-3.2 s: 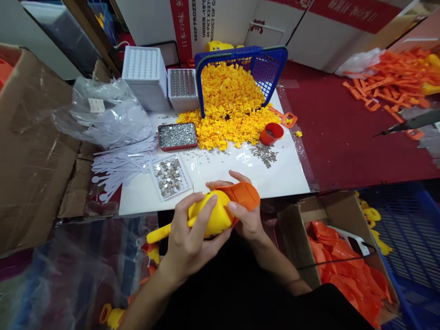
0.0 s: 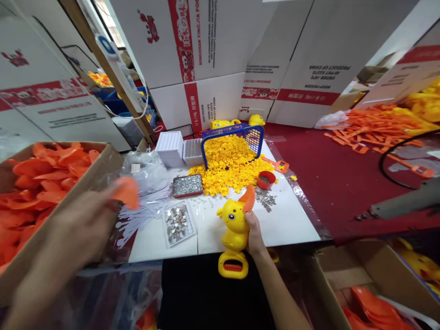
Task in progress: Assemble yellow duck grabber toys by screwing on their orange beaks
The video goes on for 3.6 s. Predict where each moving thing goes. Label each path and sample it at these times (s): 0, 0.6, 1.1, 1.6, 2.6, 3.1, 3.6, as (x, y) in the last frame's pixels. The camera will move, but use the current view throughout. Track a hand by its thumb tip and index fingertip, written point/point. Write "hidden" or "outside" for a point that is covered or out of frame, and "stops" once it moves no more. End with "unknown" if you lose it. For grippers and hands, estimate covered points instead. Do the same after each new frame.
yellow duck grabber body: (234, 233) (237, 236) (238, 238) (239, 233) (243, 231) (250, 254) (239, 228)
orange lower beak half: (248, 198) (242, 200) (240, 203) (239, 202) (259, 215) (329, 246) (279, 214)
orange upper beak half: hidden (221, 200) (227, 201) (220, 206) (238, 231) (323, 271) (287, 235)
right hand: (245, 211)/(236, 208) (239, 215)/(229, 209) (238, 216)/(226, 209) (238, 215)/(227, 210) (255, 239)/(232, 219) (289, 225)/(261, 224) unknown

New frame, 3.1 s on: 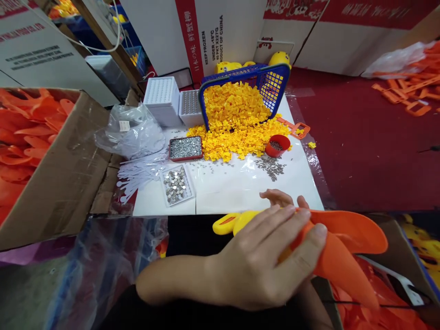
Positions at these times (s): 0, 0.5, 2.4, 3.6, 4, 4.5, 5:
yellow duck grabber body: (246, 223) (239, 195) (237, 190) stops
orange lower beak half: (349, 231) (287, 185) (270, 175) stops
orange upper beak half: (340, 266) (293, 210) (274, 192) (274, 192) (274, 192) (274, 192) (280, 195)
gray-green electric screwdriver: outside outside hidden (387, 226) (388, 232) (375, 233) (347, 183)
left hand: (315, 273)/(333, 229) (279, 215)/(298, 206) (202, 171)/(203, 176) (273, 224)/(272, 219) (276, 225)/(271, 219) (275, 217)/(271, 204) (272, 199)/(263, 173)

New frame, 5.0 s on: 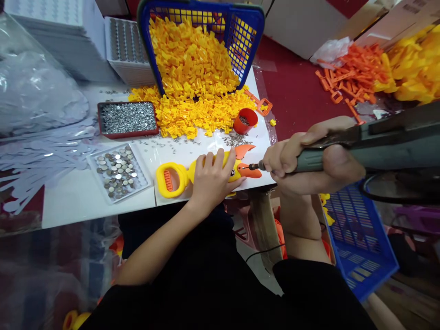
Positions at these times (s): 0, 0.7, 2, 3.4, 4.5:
gray-green electric screwdriver: (361, 152) (345, 143) (360, 156) (366, 151) (380, 190)
left hand: (242, 176)/(233, 150) (243, 177)/(234, 151) (174, 152)/(174, 156) (161, 154)/(162, 157) (249, 196)/(245, 193)
right hand: (330, 148)/(311, 143) (301, 148)/(291, 151) (365, 158)/(336, 157) (390, 140)/(359, 142) (401, 196)/(354, 179)

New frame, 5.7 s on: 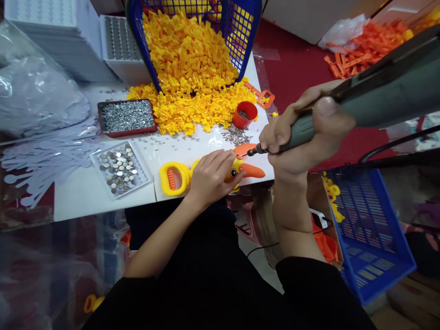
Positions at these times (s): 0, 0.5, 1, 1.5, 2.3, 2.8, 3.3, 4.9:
yellow duck grabber body: (205, 171) (204, 171) (203, 171) (203, 171) (194, 169) (198, 172) (204, 169) (201, 170)
orange lower beak half: (244, 148) (241, 151) (241, 150) (247, 156) (234, 146) (244, 166) stops
orange upper beak half: (252, 171) (251, 172) (252, 172) (250, 166) (241, 158) (235, 153) (236, 145) (234, 146)
gray-green electric screwdriver: (357, 103) (342, 93) (334, 101) (318, 91) (406, 133) (374, 151) (359, 155) hidden
left hand: (244, 172)/(238, 157) (244, 173)/(239, 158) (243, 173)/(237, 157) (245, 171)/(234, 151) (197, 171)/(217, 153) (209, 183)/(223, 180) (191, 186)/(204, 177) (233, 198)/(226, 192)
right hand: (335, 86)/(305, 112) (269, 138)/(246, 118) (282, 103)/(278, 113) (260, 100)/(263, 112) (377, 116)/(362, 123) (426, 127)/(377, 130) (408, 125)/(373, 128) unknown

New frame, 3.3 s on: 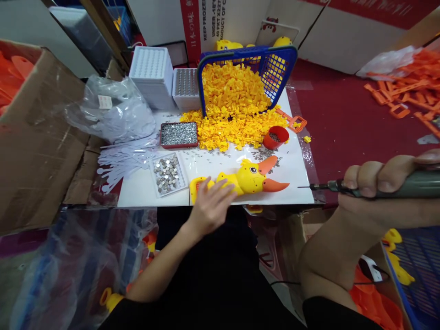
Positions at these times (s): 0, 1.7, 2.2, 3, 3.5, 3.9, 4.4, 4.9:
gray-green electric screwdriver: (406, 185) hidden hidden (371, 168) (356, 162) (377, 157) (407, 173) hidden
left hand: (222, 196)/(235, 189) (265, 211)/(257, 205) (267, 211)/(260, 206) (268, 194)/(259, 167) (266, 190)/(258, 166) (265, 190)/(256, 165) (210, 159)/(211, 163) (257, 205)/(251, 206)

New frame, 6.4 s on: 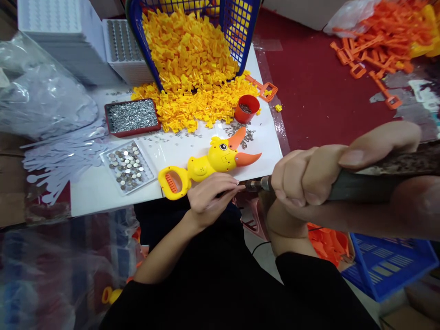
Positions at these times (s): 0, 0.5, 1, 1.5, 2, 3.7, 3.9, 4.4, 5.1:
yellow duck grabber body: (206, 165) (203, 165) (204, 164) (203, 165) (182, 209) (66, 284) (47, 298) outside (106, 260)
orange lower beak half: (247, 159) (243, 158) (242, 156) (242, 156) (210, 203) outside hidden hidden (76, 250)
orange upper beak half: (236, 138) (232, 135) (227, 135) (226, 136) (192, 182) hidden hidden hidden (26, 256)
gray-green electric screwdriver: (364, 182) (366, 64) (320, 58) (366, 65) outside hidden hidden hidden hidden
left hand: (242, 189)/(239, 190) (236, 169)/(222, 146) (235, 168)/(222, 145) (230, 165)/(220, 144) (196, 225)/(187, 185) (69, 298)/(61, 269) (43, 312)/(34, 281) outside (114, 256)/(83, 253)

